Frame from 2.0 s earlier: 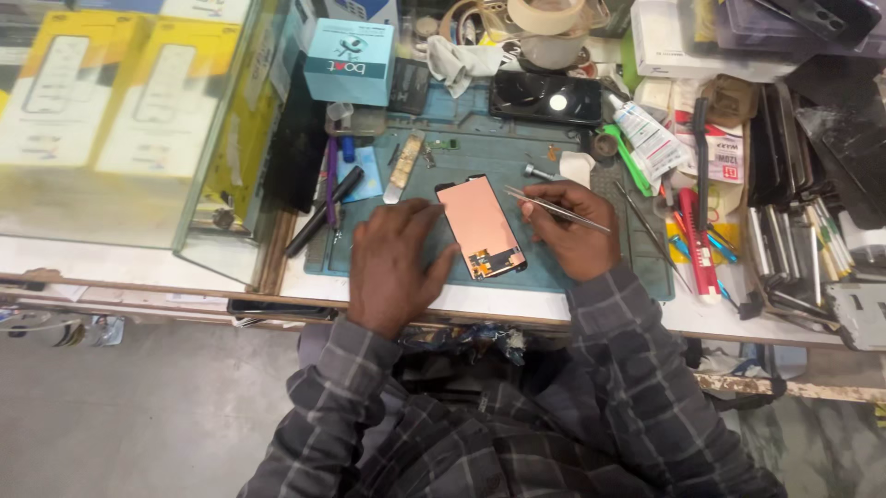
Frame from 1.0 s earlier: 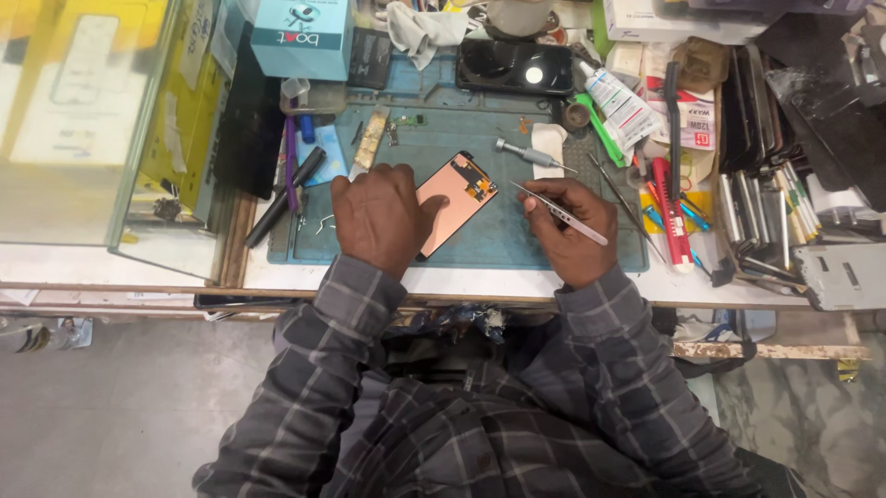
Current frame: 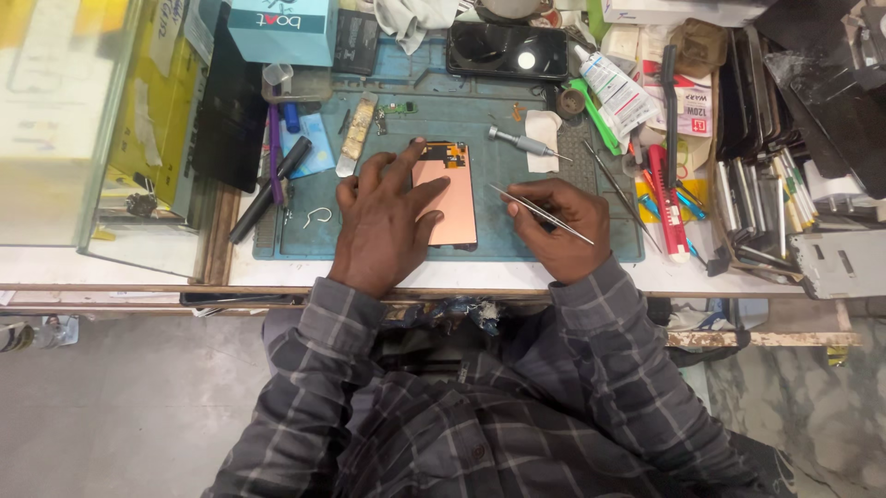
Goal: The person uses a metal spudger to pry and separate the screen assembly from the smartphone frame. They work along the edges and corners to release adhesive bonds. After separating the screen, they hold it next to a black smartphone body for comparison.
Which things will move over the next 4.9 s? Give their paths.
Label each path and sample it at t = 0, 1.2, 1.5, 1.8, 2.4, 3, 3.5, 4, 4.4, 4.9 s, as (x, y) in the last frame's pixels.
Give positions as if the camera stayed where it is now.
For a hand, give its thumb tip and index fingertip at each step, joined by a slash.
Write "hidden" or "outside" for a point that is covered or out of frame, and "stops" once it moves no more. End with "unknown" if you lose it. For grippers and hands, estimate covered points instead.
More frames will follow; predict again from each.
metal tweezers: (544, 216) (546, 260) (558, 255) (560, 250) (564, 230) (540, 242) (529, 240) (517, 229) (519, 223) (517, 213)
left hand: (438, 219)/(441, 182) (453, 215)/(420, 183) (451, 215)/(418, 179) (461, 225)/(438, 184) (426, 222)/(431, 215) (453, 220)/(411, 157) stops
right hand: (511, 206)/(513, 189) (515, 250)/(518, 239) (526, 237)/(531, 227) (525, 236)/(530, 227) (529, 229)/(529, 215) (509, 233)/(516, 223) (504, 232)/(506, 218) (491, 218)/(491, 204) (489, 213)/(491, 201) (483, 203)/(488, 196)

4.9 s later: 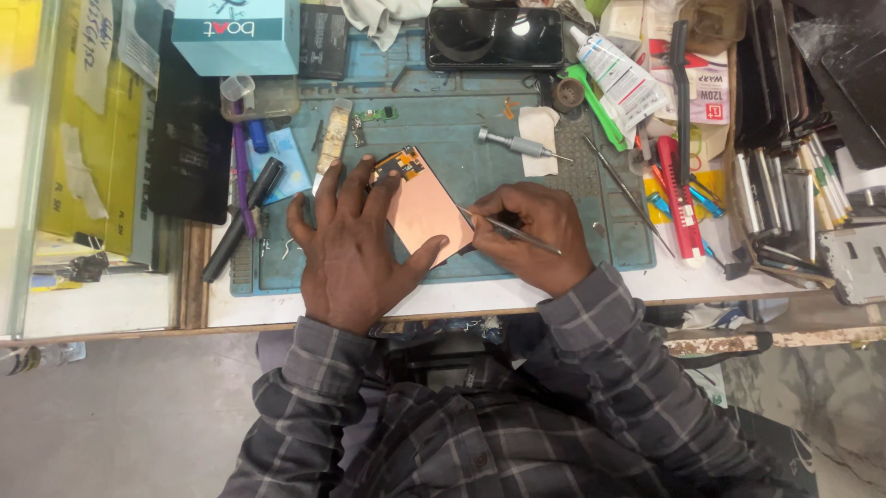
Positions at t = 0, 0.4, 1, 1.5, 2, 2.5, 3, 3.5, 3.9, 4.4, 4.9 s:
metal tweezers: (511, 231) (507, 228) (506, 225) (506, 227) (521, 229) (517, 232) (520, 234) (517, 237) (518, 239) (519, 238) (511, 254)
left hand: (441, 242)/(390, 176) (442, 243)/(391, 178) (442, 242)/(391, 177) (442, 244)/(391, 178) (442, 244)/(389, 176) (442, 244)/(389, 177) (443, 243)/(390, 175) (442, 245)/(389, 177) (441, 243)/(390, 176) (442, 244)/(389, 176) (418, 251)/(420, 243)
right hand: (472, 222)/(477, 212) (473, 218)/(476, 209) (474, 217)/(475, 208) (474, 218)/(477, 211) (483, 223)/(487, 217) (481, 227)/(485, 220) (480, 229)/(486, 222) (480, 226)/(488, 222) (479, 225)/(487, 220) (478, 225)/(487, 217) (472, 259)/(471, 242)

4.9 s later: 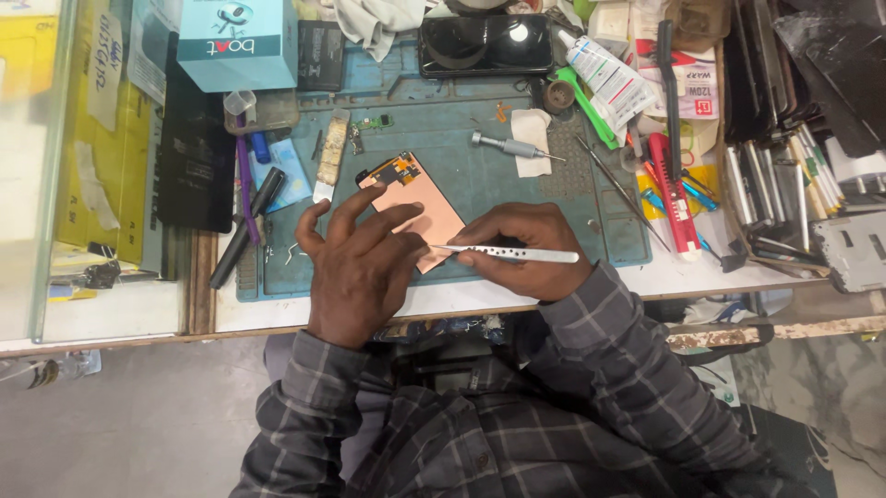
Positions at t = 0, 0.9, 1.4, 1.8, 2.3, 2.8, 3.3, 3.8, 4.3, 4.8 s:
metal tweezers: (507, 253) (514, 217) (508, 224) (506, 224) (508, 225) (509, 226) (506, 225) (509, 219) (508, 220) (494, 213)
left hand: (416, 253)/(417, 246) (419, 228)/(381, 177) (418, 230)/(381, 181) (417, 230)/(381, 180) (418, 229)/(382, 182) (418, 229)/(382, 182) (419, 230)/(382, 180) (420, 231)/(384, 180) (434, 238)/(386, 178) (434, 239)/(385, 187)
right hand: (468, 260)/(467, 243) (478, 215)/(476, 198) (475, 227)/(474, 217) (472, 226)/(471, 216) (475, 227)/(472, 218) (474, 227)/(473, 217) (472, 225)/(471, 216) (475, 218)/(474, 209) (472, 221)/(473, 214) (461, 211)/(460, 198)

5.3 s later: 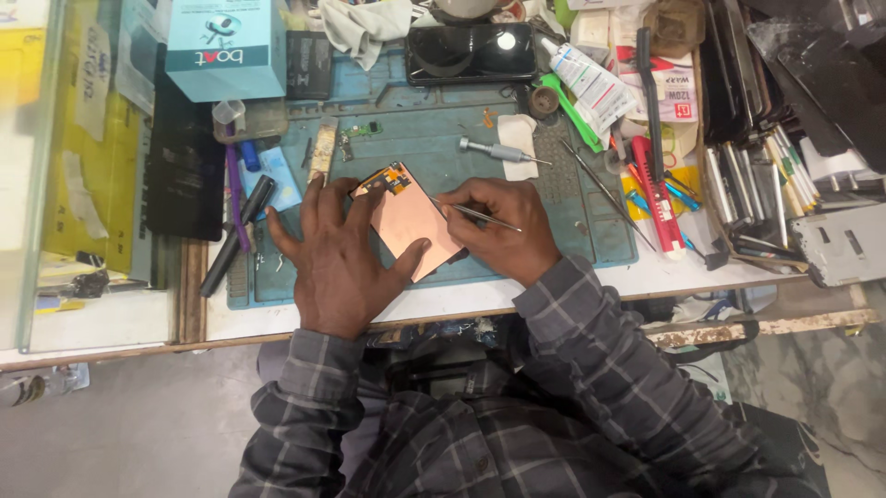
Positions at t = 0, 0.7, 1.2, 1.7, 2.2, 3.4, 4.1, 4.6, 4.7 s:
metal tweezers: (478, 216) (478, 214) (478, 213) (471, 206) (479, 207) (476, 200) (474, 183) (483, 190) (482, 192)
right hand: (445, 208)/(442, 201) (447, 209)/(444, 202) (445, 206)/(442, 201) (439, 202)/(435, 191) (445, 206)/(446, 201) (443, 199)/(440, 190) (437, 189)/(436, 181) (443, 194)/(442, 192) (443, 197)/(443, 194)

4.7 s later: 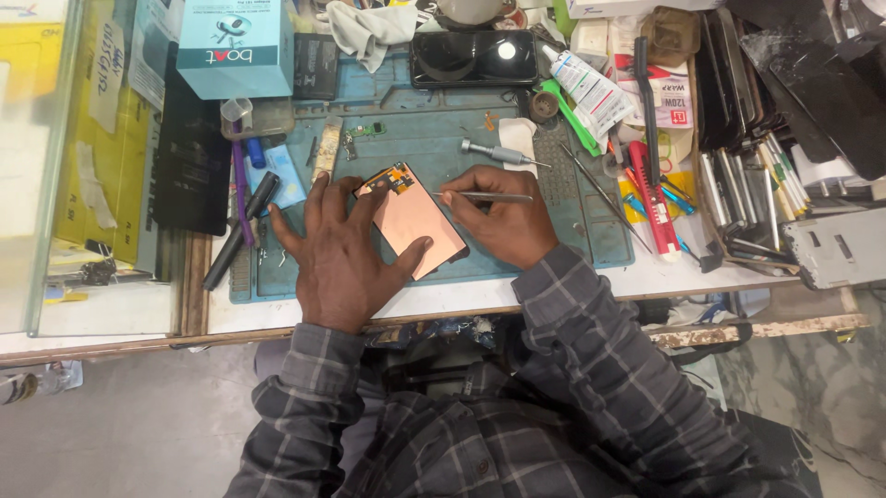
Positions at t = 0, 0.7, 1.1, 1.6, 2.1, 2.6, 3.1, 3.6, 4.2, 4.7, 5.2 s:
metal tweezers: (483, 195) (482, 199) (484, 199) (482, 201) (479, 203) (478, 203) (472, 200) (473, 200) (473, 204) (478, 203) (470, 231)
left hand: (427, 244)/(381, 195) (426, 244)/(382, 194) (426, 244)/(382, 196) (428, 244)/(382, 195) (427, 244)/(381, 195) (427, 243)/(381, 195) (426, 243)/(381, 195) (425, 242)/(380, 193) (424, 243)/(378, 194) (425, 243)/(379, 191) (412, 245)/(404, 234)
right hand: (446, 199)/(445, 197) (445, 200)/(444, 194) (446, 198)/(447, 194) (446, 201)/(445, 196) (448, 201)/(445, 195) (446, 202)/(441, 193) (443, 200)/(438, 190) (439, 197)/(436, 188) (439, 201)/(436, 190) (439, 194)/(439, 182) (429, 245)/(428, 231)

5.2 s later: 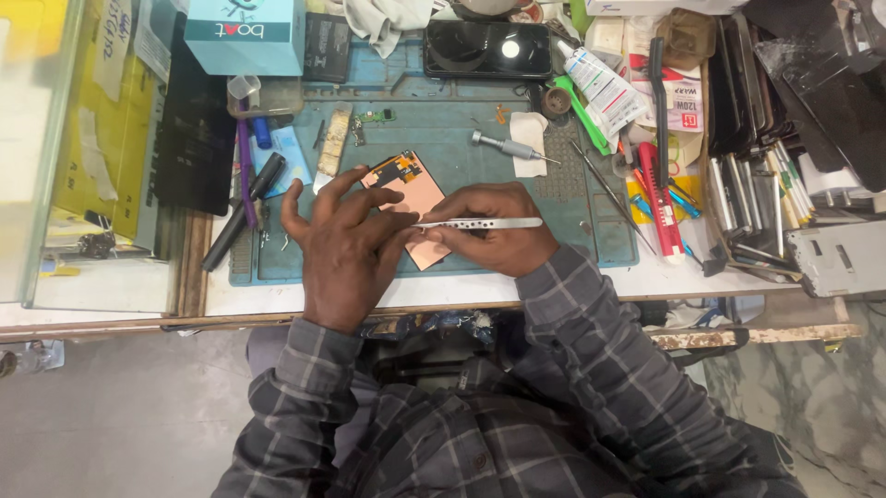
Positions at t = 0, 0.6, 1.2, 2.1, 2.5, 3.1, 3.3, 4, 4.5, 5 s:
phone screen panel with copper backing: (415, 208) (415, 208) (416, 210) (424, 211) (419, 194) (435, 169) (432, 168) (421, 193) (416, 198) (417, 202)
metal tweezers: (479, 223) (526, 184) (522, 187) (489, 212) (494, 194) (527, 187) (527, 186) (517, 192) (508, 196) (491, 199)
left hand: (421, 234)/(412, 222) (369, 201)/(350, 186) (379, 209)/(351, 174) (383, 193)/(377, 181) (385, 136)/(372, 136) (381, 163)/(362, 132) (380, 168)/(372, 159) (360, 219)/(354, 216) (375, 228)/(368, 214) (390, 232)/(381, 195)
right hand: (437, 234)/(437, 220) (482, 170)/(486, 155) (479, 177)/(471, 171) (462, 191)/(449, 177) (450, 225)/(453, 160) (478, 178)/(485, 157) (477, 176)/(485, 152) (486, 187)/(489, 168) (482, 189)/(481, 179) (474, 197)/(473, 184)

